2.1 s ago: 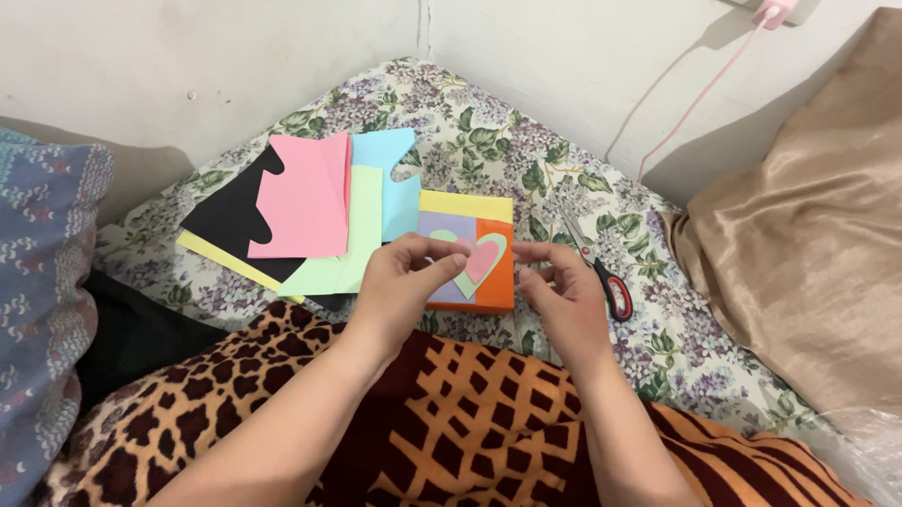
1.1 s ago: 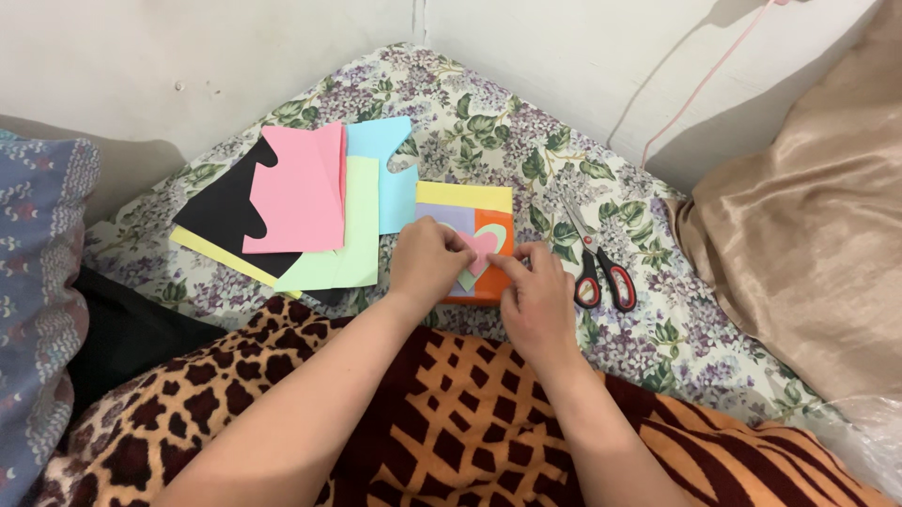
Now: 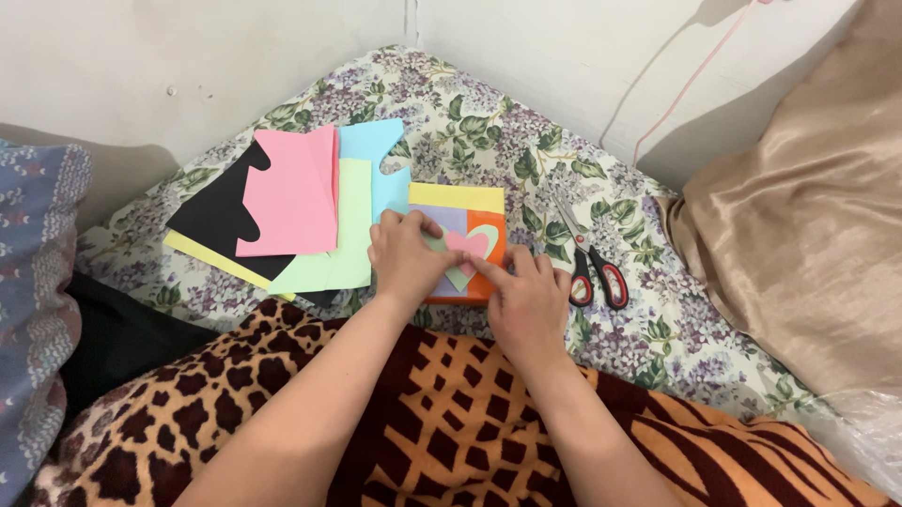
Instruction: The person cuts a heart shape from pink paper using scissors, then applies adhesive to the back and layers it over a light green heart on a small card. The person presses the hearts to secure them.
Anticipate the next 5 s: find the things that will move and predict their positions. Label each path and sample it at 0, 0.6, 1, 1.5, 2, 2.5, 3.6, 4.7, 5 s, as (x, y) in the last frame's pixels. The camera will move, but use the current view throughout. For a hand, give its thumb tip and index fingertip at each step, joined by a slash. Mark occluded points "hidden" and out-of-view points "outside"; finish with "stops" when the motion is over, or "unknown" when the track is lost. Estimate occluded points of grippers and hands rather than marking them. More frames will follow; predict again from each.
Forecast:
small yellow tape dispenser: hidden hidden hidden (540, 274) (539, 276) (514, 276) (511, 262) (507, 268) (501, 266)
left hand: (465, 257)/(433, 238) (460, 256)/(420, 225) (455, 249)/(409, 219) (448, 245)/(399, 217) (452, 230)/(426, 204) (497, 290)/(508, 255) (487, 255)/(477, 251) (484, 253)/(470, 248) (473, 248)/(453, 248)
right hand: (504, 290)/(473, 259) (511, 282)/(488, 250) (511, 282)/(482, 251) (523, 267)/(510, 237) (522, 292)/(548, 263) (509, 297)/(521, 254) (484, 272)/(497, 246) stops

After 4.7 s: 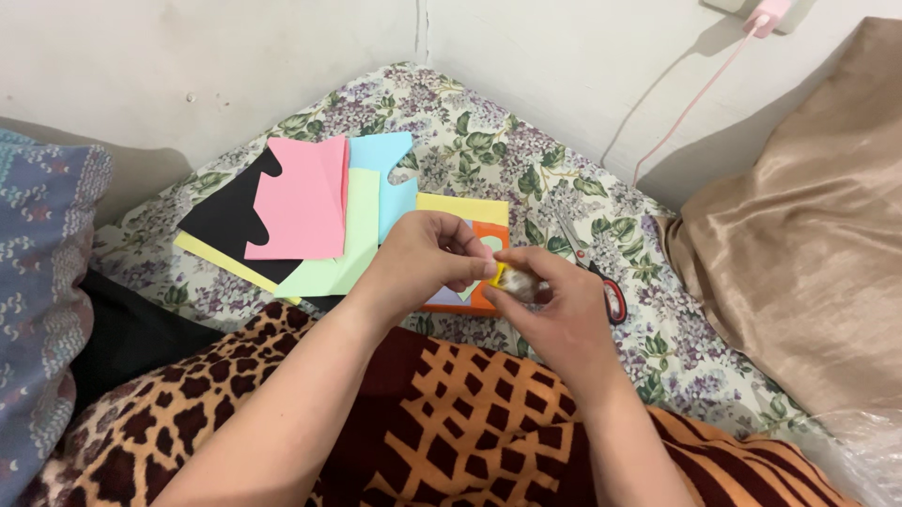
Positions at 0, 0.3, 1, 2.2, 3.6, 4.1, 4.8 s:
small yellow tape dispenser: (514, 280) (509, 278) (526, 268) (528, 296) stops
piece of clear tape: hidden hidden (498, 262) (505, 258) (519, 257) stops
left hand: (492, 265)/(478, 260) (482, 260)/(463, 259) (490, 261)/(479, 255) (489, 252)/(497, 260) (505, 261)/(506, 265) (506, 257)/(509, 261) (512, 265)/(512, 261)
right hand: (492, 289)/(499, 262) (491, 286)/(500, 259) (522, 281)/(524, 251) (523, 268)/(520, 259) (542, 256)/(525, 240) (543, 257)/(516, 253) (533, 259)/(527, 256)

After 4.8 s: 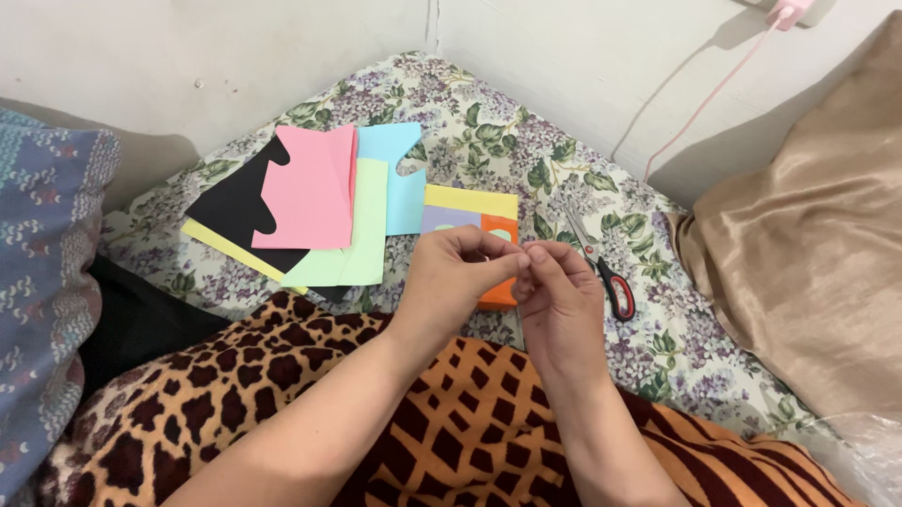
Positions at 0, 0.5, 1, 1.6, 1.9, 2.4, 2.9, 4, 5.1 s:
piece of clear tape: (526, 252) (493, 240) hidden hidden hidden hidden hidden hidden hidden
left hand: (523, 258)/(524, 255) (487, 242)/(481, 245) (463, 236)/(455, 238) (463, 238)/(461, 239) (459, 241)/(460, 239) (463, 243)/(457, 223) (467, 228)/(458, 210) (459, 239)/(416, 192) (445, 220)/(414, 198)
right hand: (544, 253)/(537, 250) (536, 243)/(533, 222) (487, 284)/(485, 264) (489, 283)/(483, 265) (489, 284)/(483, 264) (492, 285)/(484, 264) (495, 286)/(482, 264) (502, 289)/(483, 259) (513, 277)/(506, 234)

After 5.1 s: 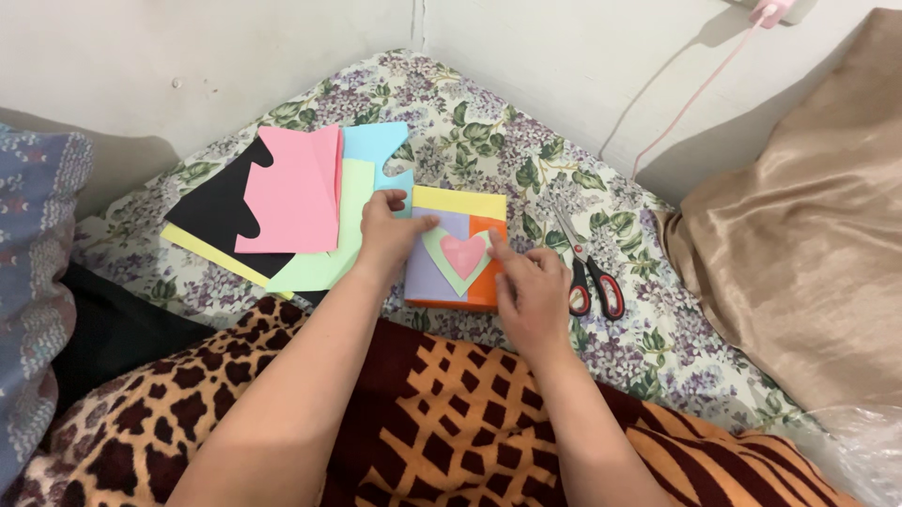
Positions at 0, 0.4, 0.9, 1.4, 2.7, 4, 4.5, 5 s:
small yellow tape dispenser: hidden (533, 280) (524, 265) (501, 291) (541, 314) (487, 339) stops
strip of clear tape: hidden hidden hidden hidden (495, 312) (477, 279) (452, 267) (439, 257)
left hand: (433, 220)/(402, 197) (414, 176)/(407, 202) (491, 298)/(510, 232) (508, 311)/(489, 286) (475, 314)/(462, 310) (458, 272)/(464, 284) (444, 266)/(437, 271) (431, 259)/(429, 262)
right hand: (502, 276)/(495, 233) (531, 300)/(553, 268) (530, 297)/(532, 250) (506, 303)/(498, 269) (526, 341)/(530, 294) (490, 286)/(490, 278) (570, 290)/(599, 277) (560, 301)/(561, 299)

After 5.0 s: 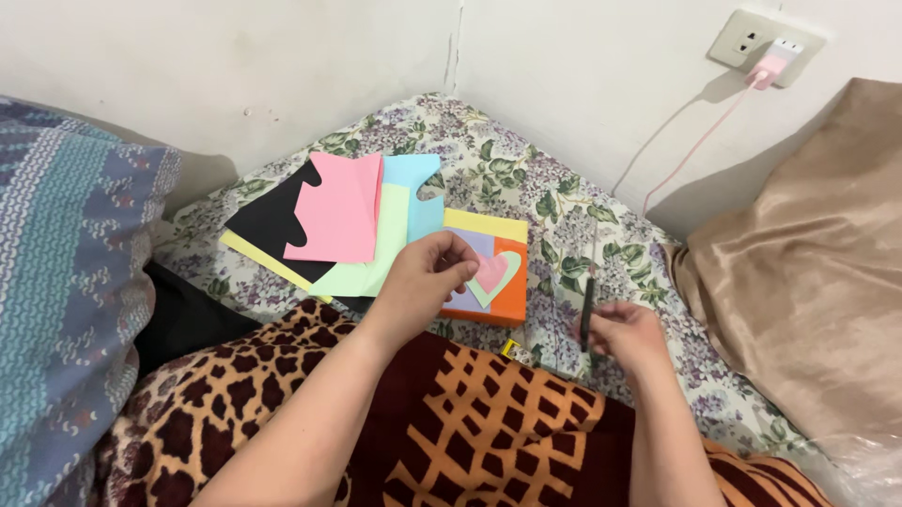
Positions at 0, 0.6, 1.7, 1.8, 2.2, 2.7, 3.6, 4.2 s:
red and black scissors: (589, 289) (514, 324) (505, 319) (505, 319) (505, 318) (509, 314) (502, 319) (499, 323)
left hand: (474, 266)/(471, 268) (468, 260)/(461, 264) (472, 268)/(465, 273) (473, 269)/(466, 273) (472, 267)/(465, 272) (470, 265)/(461, 271) (465, 279)/(447, 229) (461, 272)/(458, 226)
right hand: (580, 316)/(581, 316) (519, 375)/(522, 372) (508, 362)/(511, 366) (508, 361)/(508, 361) (511, 360)/(513, 364) (508, 356)/(515, 364) (533, 364)/(542, 310) (531, 370)/(538, 312)

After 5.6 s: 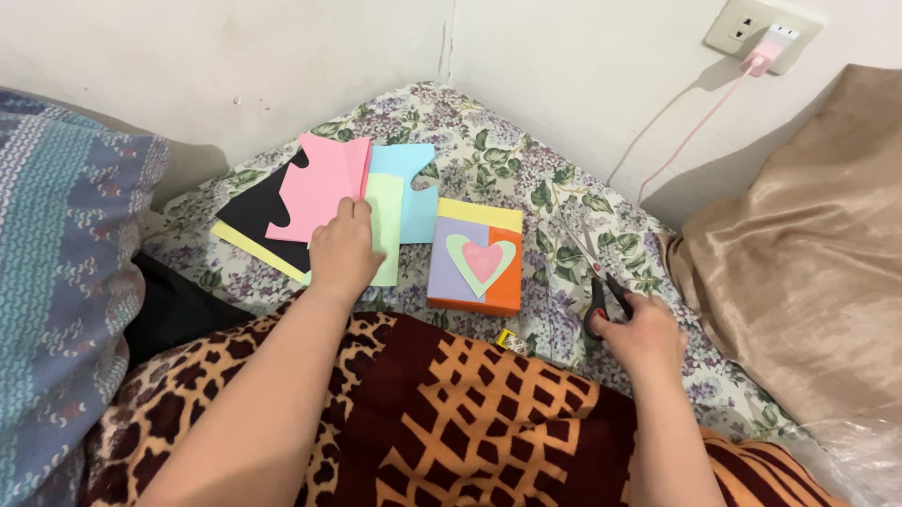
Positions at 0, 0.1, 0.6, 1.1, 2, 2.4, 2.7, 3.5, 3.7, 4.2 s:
strip of clear tape: hidden hidden (509, 279) (516, 274) (532, 262) (525, 247) (525, 244) (519, 241) stops
left hand: (376, 251)/(366, 213) (400, 233)/(384, 210) (496, 277)/(504, 279) (485, 253)/(484, 241) (523, 263)/(518, 267) (516, 250)/(511, 254) (512, 243)/(507, 250) stops
right hand: (593, 320)/(627, 298) (591, 321)/(622, 303) (526, 287)/(521, 276) (525, 278)/(525, 281) (546, 272)/(545, 268) (550, 270)/(538, 252) (541, 276)/(539, 240) (542, 276)/(533, 249) (543, 277)/(533, 250) (534, 279)/(524, 247)

